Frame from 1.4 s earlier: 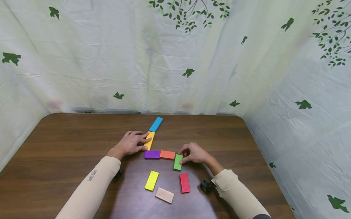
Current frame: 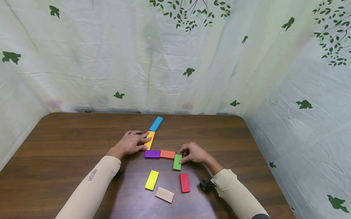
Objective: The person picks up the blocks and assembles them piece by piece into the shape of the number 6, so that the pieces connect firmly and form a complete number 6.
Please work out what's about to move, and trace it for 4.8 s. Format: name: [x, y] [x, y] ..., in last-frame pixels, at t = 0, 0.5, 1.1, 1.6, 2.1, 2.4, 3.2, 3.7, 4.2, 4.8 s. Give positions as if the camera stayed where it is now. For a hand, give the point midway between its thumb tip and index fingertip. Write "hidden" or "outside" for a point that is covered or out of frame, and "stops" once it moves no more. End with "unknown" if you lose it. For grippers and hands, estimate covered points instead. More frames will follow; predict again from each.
red block: [185, 182] [185, 182] [185, 182] [185, 182] [185, 183] [185, 183] [180, 183] [176, 181] [171, 178] [169, 177]
right hand: [173, 159] [172, 158] [174, 159] [177, 172] [178, 182] [178, 183] [175, 182] [171, 182] [166, 180] [164, 179]

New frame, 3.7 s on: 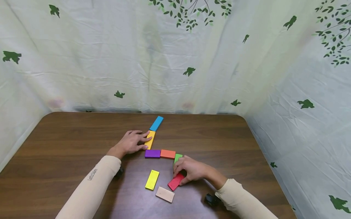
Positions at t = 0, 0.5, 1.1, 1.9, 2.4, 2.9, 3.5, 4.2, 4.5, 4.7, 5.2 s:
red block: [176, 181] [172, 178] [170, 177] [169, 176] [169, 175] [169, 175] [170, 178] stops
right hand: [171, 182] [167, 180] [165, 179] [164, 177] [164, 177] [163, 177] [152, 176] [145, 181] [146, 182] [145, 181] [145, 177]

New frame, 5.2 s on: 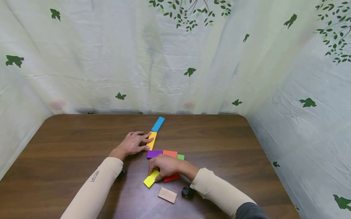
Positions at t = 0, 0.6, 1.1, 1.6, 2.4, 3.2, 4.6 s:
right hand: [147, 178] [146, 179] [145, 178] [145, 177] [145, 177] [158, 192] [162, 199]

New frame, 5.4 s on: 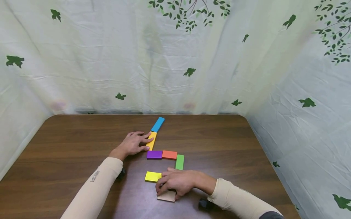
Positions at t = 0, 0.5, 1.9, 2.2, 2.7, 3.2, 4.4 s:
plain wooden block: [166, 196] [161, 196] [142, 168] stops
right hand: [161, 199] [155, 198] [135, 169] [133, 168] [133, 169] [133, 170] [135, 169]

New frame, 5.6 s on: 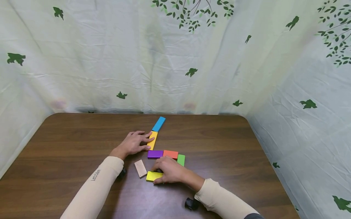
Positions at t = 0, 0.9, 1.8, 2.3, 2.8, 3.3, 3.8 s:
left hand: [147, 143] [147, 143] [147, 143] [137, 156] [135, 168] stops

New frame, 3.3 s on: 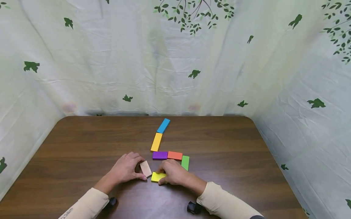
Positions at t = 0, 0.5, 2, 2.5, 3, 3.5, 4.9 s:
plain wooden block: [146, 168] [146, 169] [147, 162] [147, 160] stops
left hand: [141, 170] [141, 170] [142, 162] [142, 160] [142, 159] [142, 158] [148, 153]

